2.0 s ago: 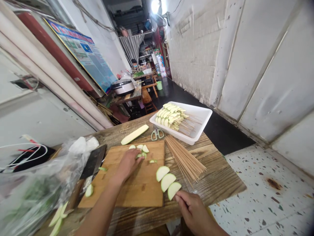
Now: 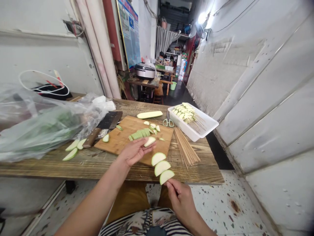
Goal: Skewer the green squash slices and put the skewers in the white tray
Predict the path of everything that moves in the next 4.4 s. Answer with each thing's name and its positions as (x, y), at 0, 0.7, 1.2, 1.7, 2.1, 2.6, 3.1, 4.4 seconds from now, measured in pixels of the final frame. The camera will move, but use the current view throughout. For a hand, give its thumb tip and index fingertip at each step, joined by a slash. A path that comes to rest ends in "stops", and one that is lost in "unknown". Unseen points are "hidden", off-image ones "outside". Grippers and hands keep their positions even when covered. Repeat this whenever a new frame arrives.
small green squash slice: (150, 141) (151, 141) (152, 141) (153, 140) (153, 140) (156, 140) (156, 142) (157, 145)
left hand: (148, 139)/(152, 138) (150, 138)/(153, 138) (151, 139)/(154, 138) (151, 137)/(153, 137) (152, 137)/(154, 136) (154, 138)/(155, 137) (156, 138)/(156, 138) (157, 142)/(157, 141)

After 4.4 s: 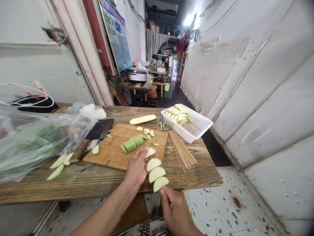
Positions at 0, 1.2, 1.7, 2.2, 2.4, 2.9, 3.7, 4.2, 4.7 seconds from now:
bamboo skewer with squash slices: (157, 174) (156, 173) (157, 171) (163, 167) (157, 160) (150, 159) (176, 113) stops
small green squash slice: (150, 152) (147, 151) (149, 155) (157, 152) (152, 145) (144, 145) (170, 106) (168, 110) (168, 110)
left hand: (150, 149)/(150, 148) (149, 148)/(153, 147) (151, 150)/(156, 149) (134, 157)/(138, 157) (134, 159)/(136, 159) (139, 165)/(141, 164) (141, 164)/(143, 163) stops
right hand: (164, 189)/(159, 200) (164, 190)/(164, 202) (163, 188)/(164, 200) (168, 181)/(165, 189) (162, 174)/(157, 181) (153, 170)/(151, 179) (177, 120)/(179, 117) (177, 122)/(179, 121) (186, 145)/(185, 147)

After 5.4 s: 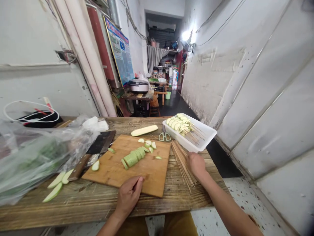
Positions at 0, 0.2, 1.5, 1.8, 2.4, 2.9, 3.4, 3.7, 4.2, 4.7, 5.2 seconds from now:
thin bamboo skewer: (186, 163) (188, 161) (178, 192) (165, 197) (161, 206) (160, 211) (161, 210) (161, 209) (162, 209) (162, 209) (163, 213)
half-moon green squash slice: hidden hidden (149, 157) (141, 171) (136, 171) (138, 171) (138, 172) (139, 174) (139, 173) (141, 172) (150, 157)
left hand: (142, 180)/(144, 179) (142, 179)/(144, 175) (151, 164)/(151, 150) (140, 175)/(144, 164) (139, 173)/(140, 164) (137, 166)/(141, 163) (138, 167)/(142, 165) (139, 168)/(143, 165) (140, 167)/(143, 166) (141, 166)/(141, 166) (151, 152)/(152, 152)
right hand: (189, 156)/(189, 159) (191, 158)/(190, 158) (182, 199)/(176, 195) (165, 201)/(160, 201) (164, 213)/(158, 205) (166, 225)/(157, 216) (168, 224)/(159, 215) (169, 224)/(160, 215) (170, 224)/(160, 213) (168, 223)/(159, 214) (155, 187)/(149, 183)

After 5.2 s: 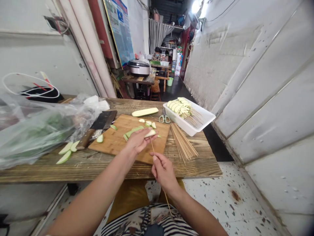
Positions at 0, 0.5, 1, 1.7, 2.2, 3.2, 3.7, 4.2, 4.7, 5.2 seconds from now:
half-moon green squash slice: (150, 133) (150, 135) (150, 133) (150, 134) (150, 134) (150, 136) (151, 137) (152, 138) (153, 138) (154, 140)
right hand: (153, 155)/(149, 154) (154, 156)/(148, 154) (151, 148)/(146, 148) (152, 152)/(145, 149) (152, 152)/(146, 149) (153, 152)/(146, 151) unknown

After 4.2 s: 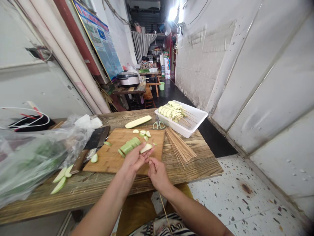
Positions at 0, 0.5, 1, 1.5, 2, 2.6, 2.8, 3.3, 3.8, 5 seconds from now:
thin bamboo skewer: (156, 182) (157, 182) (157, 182) (158, 180) (155, 176) (159, 171) (162, 167) stops
half-moon green squash slice: (146, 148) (147, 148) (148, 150) (152, 153) (144, 152) (156, 157) (158, 156) (159, 158) stops
left hand: (146, 145)/(148, 143) (146, 145)/(148, 144) (147, 147)/(151, 144) (151, 150)/(154, 148) (142, 149)/(143, 147) (154, 153)/(156, 153) (152, 151)/(152, 148) (141, 142)/(136, 141) (141, 142)/(139, 135) (142, 142)/(143, 133)
right hand: (149, 162)/(143, 164) (149, 160)/(143, 165) (150, 161)/(144, 166) (151, 159)/(145, 165) (153, 171)/(149, 179) (156, 165)/(152, 170) (160, 162)/(156, 167) (161, 163)/(157, 168) stops

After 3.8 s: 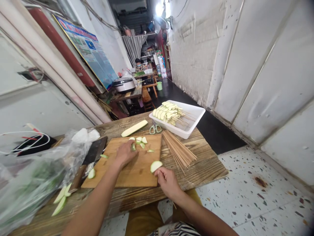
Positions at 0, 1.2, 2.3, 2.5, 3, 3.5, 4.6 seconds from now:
thin bamboo skewer: (160, 174) (159, 174) (146, 190) (145, 190) stops
half-moon green squash slice: (156, 166) (156, 167) (141, 181) (141, 182) stops
half-moon green squash slice: hidden (133, 147) (123, 154) stops
left hand: (137, 150)/(135, 142) (138, 150)/(138, 140) (117, 154)/(126, 145) (116, 154)/(125, 146) (117, 154)/(125, 146) (117, 153)/(123, 146) (117, 153)/(123, 150)
right hand: (158, 171)/(154, 177) (159, 173)/(153, 177) (143, 189)/(141, 197) (142, 189)/(140, 198) (141, 190)/(139, 199) (142, 190)/(141, 198) (140, 191)/(138, 200)

